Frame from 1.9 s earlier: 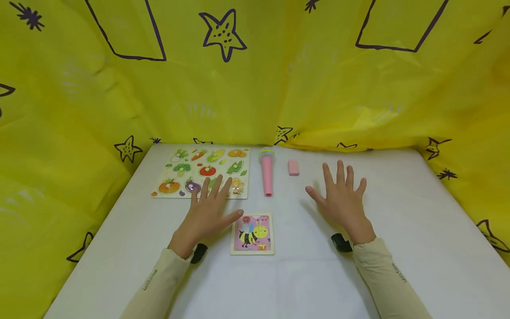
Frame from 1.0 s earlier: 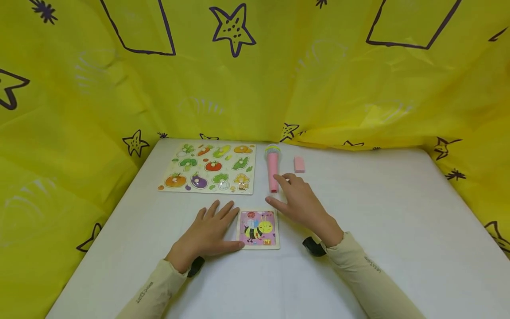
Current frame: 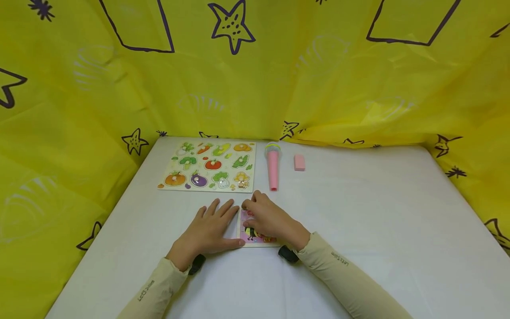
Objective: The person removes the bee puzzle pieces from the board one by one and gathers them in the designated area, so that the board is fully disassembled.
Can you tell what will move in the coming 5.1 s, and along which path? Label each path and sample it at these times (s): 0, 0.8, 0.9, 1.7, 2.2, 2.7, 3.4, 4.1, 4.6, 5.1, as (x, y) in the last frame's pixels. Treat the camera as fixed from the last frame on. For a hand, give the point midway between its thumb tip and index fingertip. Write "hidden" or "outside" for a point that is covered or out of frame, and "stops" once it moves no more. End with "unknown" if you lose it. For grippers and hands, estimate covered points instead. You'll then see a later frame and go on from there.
pink corner jigsaw piece: (246, 213) (246, 213) (246, 213) (246, 213) (247, 213) (263, 206) (304, 196) (338, 191) (349, 193) (349, 192)
right hand: (246, 218) (246, 219) (246, 219) (247, 215) (249, 209) (269, 203) (309, 193) (345, 188) (353, 190) (355, 190)

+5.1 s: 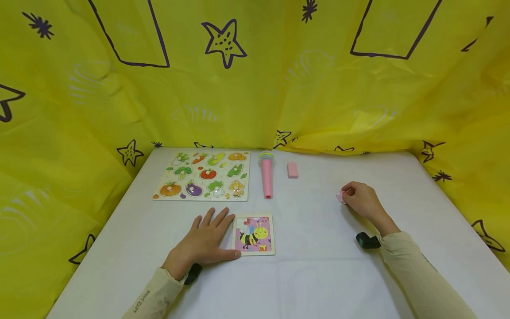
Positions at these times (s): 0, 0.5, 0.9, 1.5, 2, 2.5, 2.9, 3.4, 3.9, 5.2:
right hand: (347, 195) (349, 194) (357, 195) (349, 191) (310, 194) (276, 207) (257, 219) (252, 226) (251, 229) (250, 222)

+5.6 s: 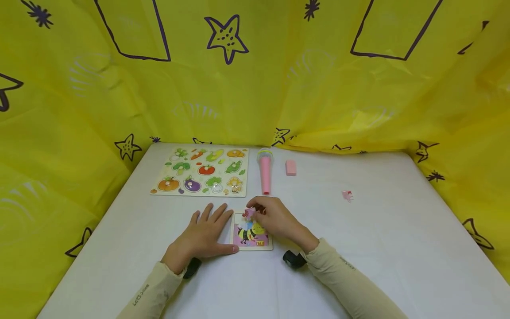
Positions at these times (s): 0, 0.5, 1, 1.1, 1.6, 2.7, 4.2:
pink and red jigsaw piece: (249, 214) (267, 209) (288, 203) (293, 203) (314, 195) (355, 189) (363, 194)
right hand: (253, 213) (271, 209) (293, 202) (299, 201) (320, 195) (362, 185) (370, 195)

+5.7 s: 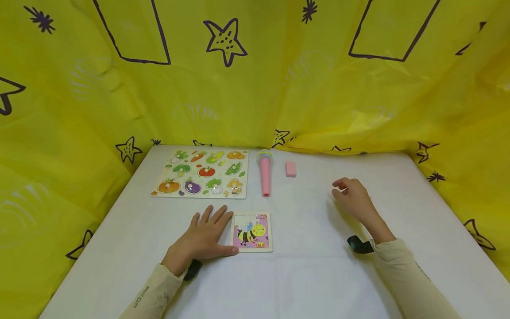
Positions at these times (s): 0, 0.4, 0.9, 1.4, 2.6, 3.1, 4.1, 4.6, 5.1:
pink and yellow jigsaw piece: (262, 220) (262, 220) (262, 220) (262, 219) (263, 222) (263, 223) (262, 218) (284, 203) (312, 186)
right hand: (338, 189) (310, 197) (281, 209) (264, 223) (263, 228) (264, 228) (262, 217) (287, 201) (316, 183)

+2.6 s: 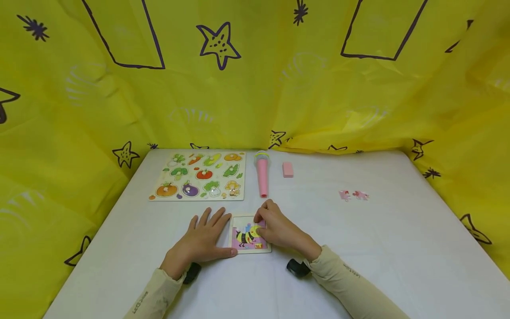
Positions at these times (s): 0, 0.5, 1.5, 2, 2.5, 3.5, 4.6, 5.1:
pink and yellow jigsaw piece: (261, 222) (261, 223) (259, 219) (281, 203) (309, 185) (374, 173) (378, 192) (378, 193)
right hand: (261, 229) (261, 229) (259, 217) (284, 201) (312, 182) (379, 169) (387, 191) unknown

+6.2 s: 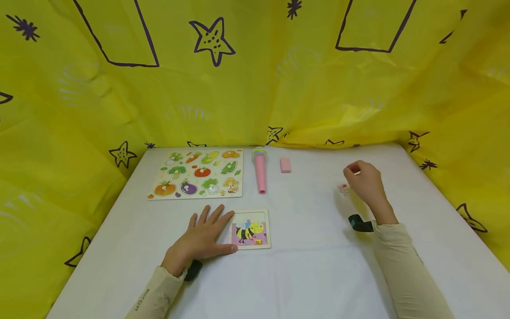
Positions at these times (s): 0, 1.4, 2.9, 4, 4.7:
bee tail jigsaw piece: (238, 229) (238, 229) (237, 229) (256, 213) (296, 191)
right hand: (351, 170) (242, 219) (239, 229) (259, 211) (300, 190)

